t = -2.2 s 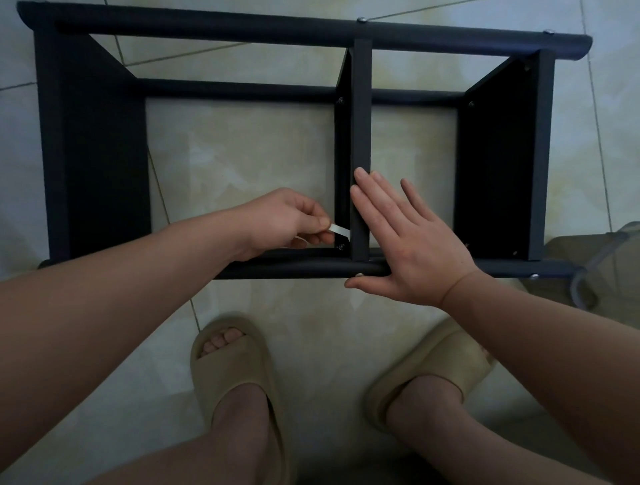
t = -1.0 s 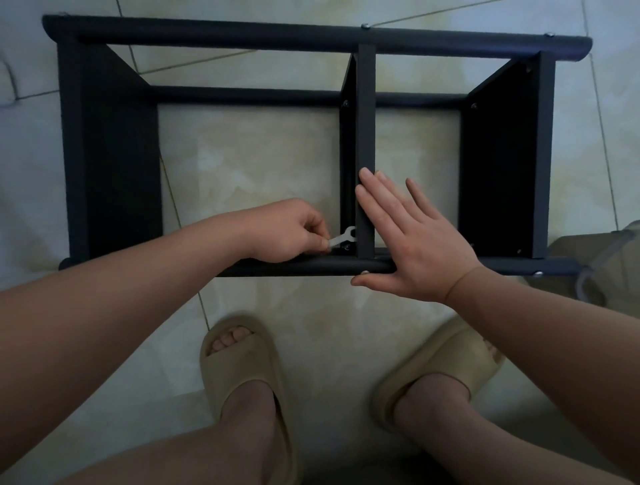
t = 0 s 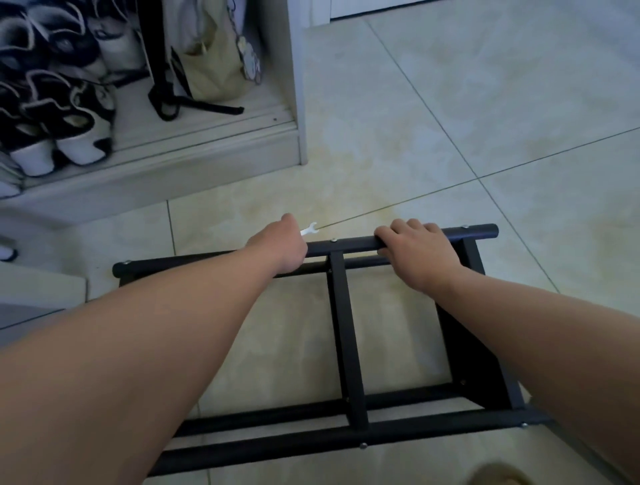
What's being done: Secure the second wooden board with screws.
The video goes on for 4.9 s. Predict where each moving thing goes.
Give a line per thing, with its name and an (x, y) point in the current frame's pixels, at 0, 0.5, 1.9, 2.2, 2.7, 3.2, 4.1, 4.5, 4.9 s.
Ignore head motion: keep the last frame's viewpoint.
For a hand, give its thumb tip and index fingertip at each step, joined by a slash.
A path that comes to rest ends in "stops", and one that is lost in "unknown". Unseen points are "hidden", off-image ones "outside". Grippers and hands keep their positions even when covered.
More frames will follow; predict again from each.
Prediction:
black shelf rack: (345, 335) (339, 382) outside stops
small silver wrench: (306, 231) (295, 267) outside outside outside outside outside outside outside
left hand: (287, 240)/(286, 238) (261, 287)/(266, 273) outside outside outside (390, 483)/outside (389, 484)/outside outside outside
right hand: (381, 244)/(382, 237) (411, 331)/(416, 305) outside/(450, 443) outside/(433, 443) outside/(428, 440) stops

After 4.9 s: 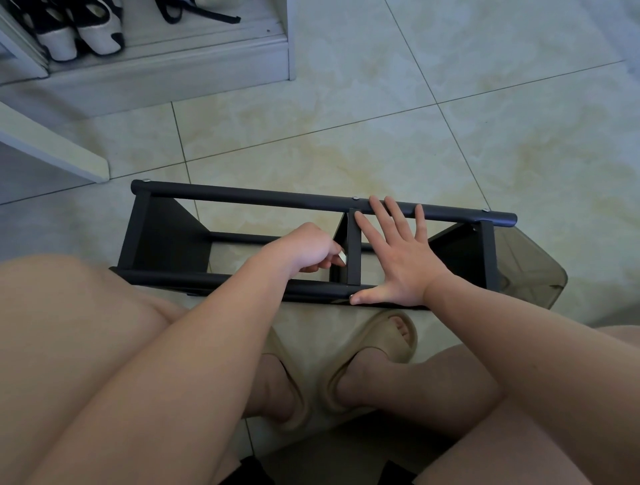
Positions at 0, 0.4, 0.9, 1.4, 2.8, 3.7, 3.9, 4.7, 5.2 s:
left hand: (333, 249)/(339, 259) (331, 250)/(338, 254) (331, 248)/(338, 255) (323, 258)/(333, 267) (339, 239)/(340, 242) (336, 242)/(340, 249) (336, 245)/(341, 252) (327, 253)/(335, 260) (325, 264)/(331, 270)

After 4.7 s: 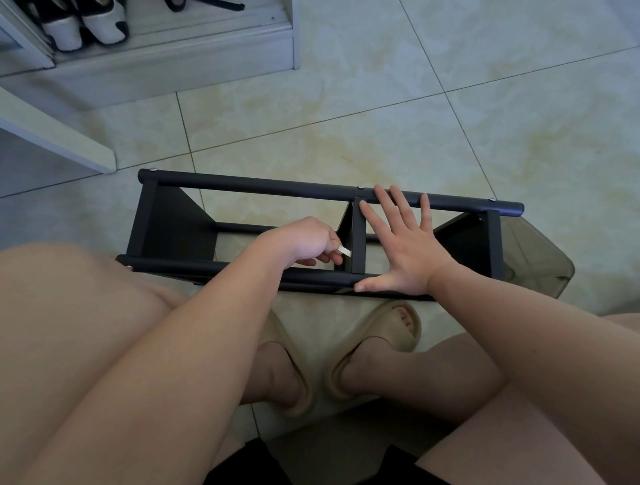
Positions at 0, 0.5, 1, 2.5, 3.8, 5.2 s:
black shelf rack: (356, 240) (356, 240) (356, 240) (329, 186) stops
small silver wrench: (344, 251) (341, 257) (342, 263) (305, 122) (303, 201) (317, 215)
left hand: (332, 242)/(340, 249) (330, 253)/(336, 259) (329, 263)/(337, 266) (281, 131)/(287, 124) (294, 188)/(294, 193) (318, 204)/(317, 209)
right hand: (351, 284)/(363, 201) (351, 284)/(363, 201) (351, 285)/(362, 200) (369, 154)/(373, 145) (315, 240)/(331, 189) (316, 242)/(328, 193)

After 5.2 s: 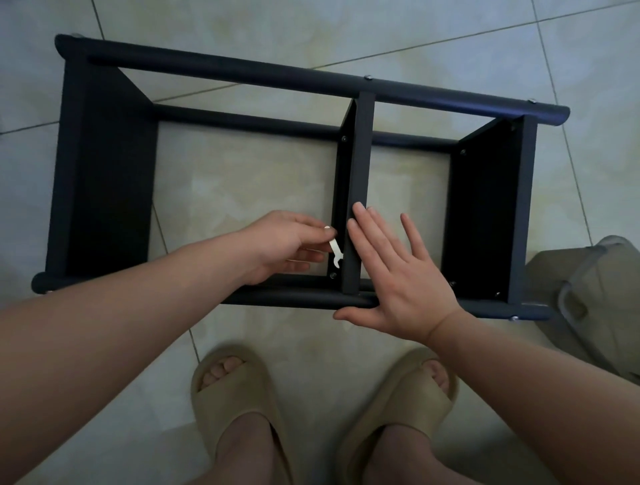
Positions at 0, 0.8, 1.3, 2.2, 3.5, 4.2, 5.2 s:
small silver wrench: (335, 248) (339, 239) (338, 247) (334, 260) (327, 267) (338, 246) (337, 254)
left hand: (338, 232)/(334, 234) (340, 232)/(342, 235) (336, 240)/(338, 246) (326, 259)/(331, 266) (317, 268)/(324, 263) (340, 237)/(342, 240) (337, 243)/(338, 251)

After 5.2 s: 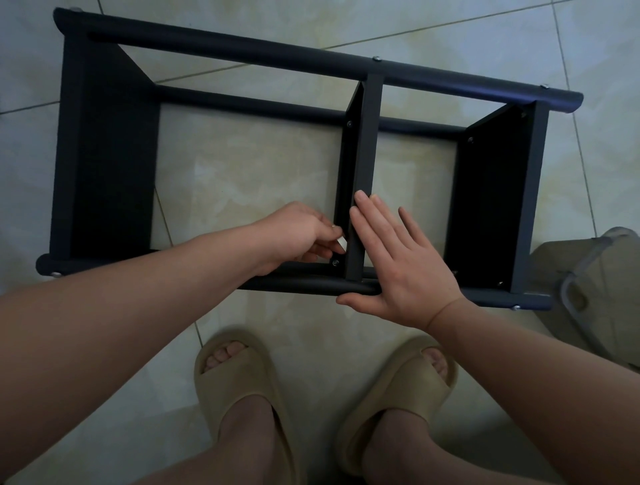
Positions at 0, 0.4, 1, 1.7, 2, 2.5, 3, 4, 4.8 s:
small silver wrench: (341, 241) (339, 244) (335, 252) (335, 263) (332, 251) (341, 230) (343, 230) (339, 243) (334, 258)
left hand: (341, 230)/(342, 238) (335, 234)/(338, 243) (324, 249)/(330, 256) (324, 267)/(327, 272) (323, 247)/(329, 247) (345, 222)/(342, 224) (344, 221)/(346, 227) (335, 234)/(337, 240) (322, 262)/(328, 267)

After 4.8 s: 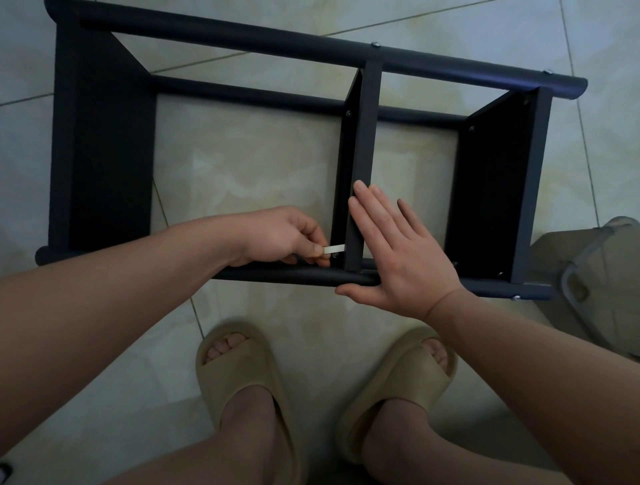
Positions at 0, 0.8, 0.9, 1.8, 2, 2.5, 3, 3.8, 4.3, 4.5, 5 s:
small silver wrench: (333, 249) (338, 239) (336, 237) (342, 225) (342, 228) (339, 231) (336, 237) (334, 253) (326, 206) (417, 190) outside
left hand: (321, 253)/(327, 258) (334, 230)/(337, 232) (342, 223)/(342, 227) (346, 217)/(343, 216) (345, 217)/(345, 223) (337, 221)/(338, 227) (329, 229)/(331, 235) (323, 255)/(323, 263) (304, 206)/(304, 221) (389, 185)/(385, 205) outside
right hand: (335, 279)/(359, 196) (335, 279)/(359, 196) (335, 279)/(358, 196) (335, 279)/(359, 196) (335, 279)/(358, 195) (335, 279)/(358, 195) (336, 278)/(359, 195) (336, 280)/(358, 196) (368, 272)/(381, 186) (510, 260)/(513, 158) outside

